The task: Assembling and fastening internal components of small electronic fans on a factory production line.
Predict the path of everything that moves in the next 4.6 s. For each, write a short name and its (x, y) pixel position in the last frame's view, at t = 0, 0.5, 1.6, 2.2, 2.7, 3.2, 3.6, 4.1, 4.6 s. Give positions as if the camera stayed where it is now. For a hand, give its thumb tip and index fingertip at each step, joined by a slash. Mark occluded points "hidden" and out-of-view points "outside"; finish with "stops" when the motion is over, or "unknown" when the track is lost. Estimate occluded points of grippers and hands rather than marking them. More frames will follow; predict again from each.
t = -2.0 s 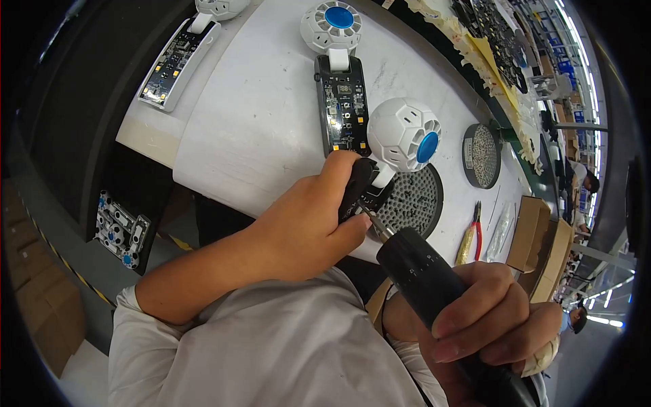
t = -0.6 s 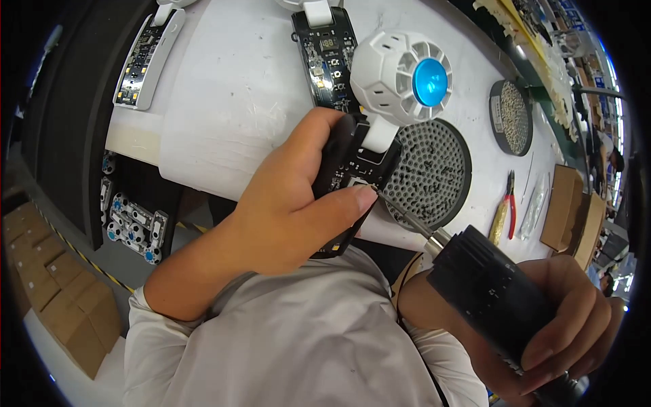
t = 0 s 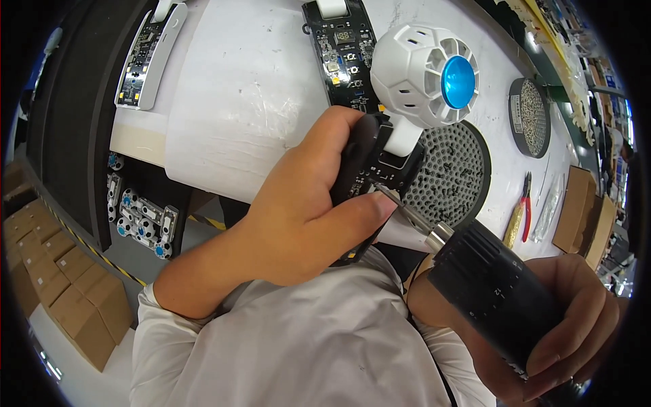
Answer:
black electric screwdriver: (496, 295) (492, 286) (434, 351) (426, 348) (425, 343) (435, 346) (437, 346) (436, 341) (474, 363)
small fan with black handle and white head: (397, 147) (401, 145) (379, 133) (375, 132) stops
left hand: (379, 202)/(375, 129) (380, 203)/(378, 131) (353, 138)/(368, 117) unknown

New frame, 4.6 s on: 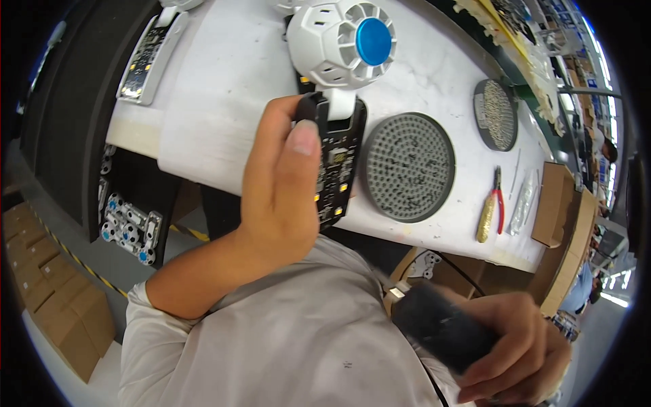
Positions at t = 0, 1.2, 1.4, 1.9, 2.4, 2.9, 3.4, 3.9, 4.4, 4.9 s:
black electric screwdriver: (456, 336) (522, 182) (518, 188) (477, 283) (464, 263) (448, 256) (519, 307) (534, 291) (557, 185) (530, 153)
small fan with black handle and white head: (339, 120) (354, 139) (355, 139) (368, 135) (367, 134) (370, 131) (237, 73) (224, 25) stops
small fan with black handle and white head: (291, 49) (291, 49) (291, 49) (291, 49) (291, 49) (291, 49) (291, 49) (291, 49) (345, 48) (323, 52)
left hand: (305, 127)/(327, 112) (353, 186)/(335, 124) (356, 188)/(338, 127) (354, 183)/(343, 121) (352, 184)/(342, 121) (361, 177)/(344, 118) (266, 112)/(267, 68) (299, 41)/outside (344, 79)/(319, 15) (367, 101)/(351, 79)
right hand: outside/(515, 392) (579, 308)/(593, 150) (581, 318)/(590, 181) outside/(571, 364) (485, 405)/(565, 330) outside/(547, 353) outside/(561, 372) (527, 405)/(578, 324) (600, 269)/(604, 150) (594, 280)/(586, 110)

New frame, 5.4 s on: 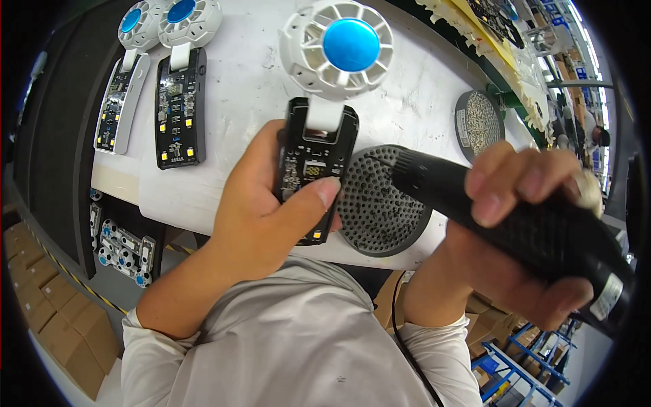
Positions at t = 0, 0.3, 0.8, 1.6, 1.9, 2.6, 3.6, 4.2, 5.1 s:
black electric screwdriver: (498, 222) (509, 277) (493, 273) (473, 274) (473, 274) (461, 276) (491, 237) (504, 282) (468, 272)
small fan with black handle and white head: (323, 126) (341, 132) (347, 129) (363, 134) (364, 134) (362, 135) (345, 126) (353, 130) (359, 131)
left hand: (334, 187)/(325, 142) (340, 194)/(334, 141) (336, 192)/(331, 137) (344, 187)/(335, 136) (343, 187)/(333, 136) (349, 194)/(332, 141) (329, 174)/(327, 138) (329, 180)/(331, 131) (342, 186)/(329, 137)
right hand: (557, 353)/(591, 198) (562, 399)/(600, 320) (524, 381)/(567, 324) outside/(573, 365) outside/(577, 362) outside/(567, 365) (530, 375)/(567, 209) outside/(590, 321) unknown

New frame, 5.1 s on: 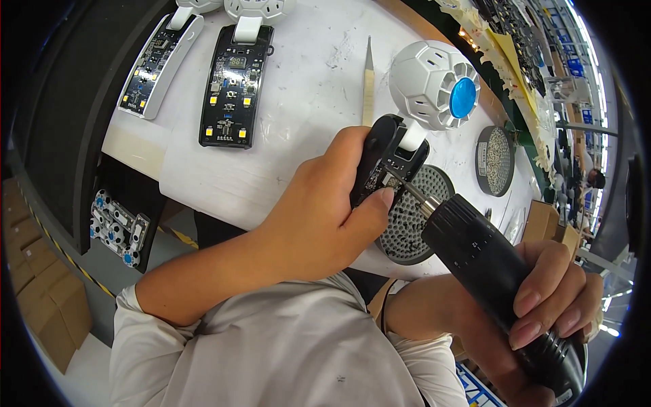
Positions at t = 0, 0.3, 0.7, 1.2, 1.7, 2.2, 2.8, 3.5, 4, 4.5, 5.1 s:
black electric screwdriver: (493, 280) (481, 285) (476, 293) (517, 268) (509, 265) (486, 317) (462, 322) (457, 320) (462, 320) (486, 313) (486, 303)
small fan with black handle and white head: (407, 148) (407, 152) (412, 153) (395, 134) (394, 133) (389, 129) (384, 125) (383, 125) (384, 125) (388, 140) (395, 146)
left hand: (388, 195)/(379, 148) (386, 201)/(375, 153) (389, 197)/(378, 151) (377, 180)/(375, 144) (379, 179)/(373, 142) (371, 174)/(371, 134) (371, 172)/(370, 132) (374, 173)/(367, 133) (374, 173)/(367, 133) (384, 191)/(390, 158) (386, 198)/(390, 163)
right hand: outside/(582, 341) outside/(557, 356) outside/(540, 384) (545, 381)/(584, 260) (539, 371)/(571, 248) outside/(564, 344) outside/(553, 361) outside/(555, 355) outside/(554, 356) outside/(556, 342) outside/(552, 331)

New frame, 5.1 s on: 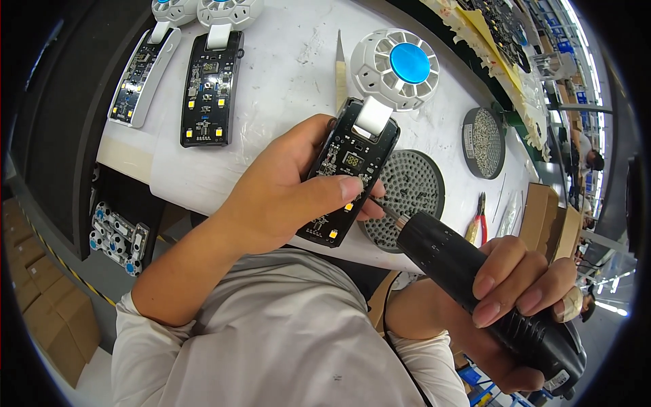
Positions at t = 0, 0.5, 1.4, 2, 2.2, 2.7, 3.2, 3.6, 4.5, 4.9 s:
black electric screwdriver: (476, 285) (476, 284) (479, 285) (477, 284) (477, 283) (469, 288) (469, 290) (440, 318) (426, 303) (424, 305)
small fan with black handle and white head: (367, 130) (370, 130) (373, 131) (372, 130) (372, 131) (372, 131) (370, 129) (348, 110) (356, 110) (356, 110)
left hand: (360, 181)/(366, 149) (362, 182)/(366, 148) (364, 180)/(366, 148) (364, 180)/(367, 147) (363, 180)/(366, 148) (361, 182)/(367, 148) (362, 179)/(365, 144) (353, 159)/(348, 129) (348, 139)/(348, 120) unknown

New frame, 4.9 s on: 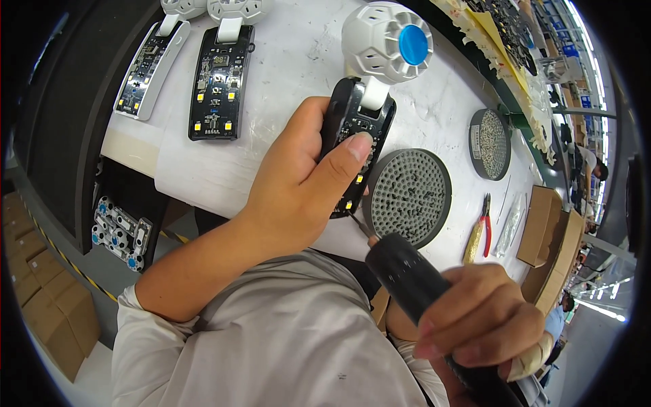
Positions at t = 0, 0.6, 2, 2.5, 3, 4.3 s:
black electric screwdriver: (432, 305) (483, 262) (435, 309) (428, 310) (418, 312) (416, 310)
right hand: outside/(513, 381) (507, 382)/(558, 272) outside/(525, 371) outside/(526, 367) outside/(517, 367) (426, 388)/(500, 368)

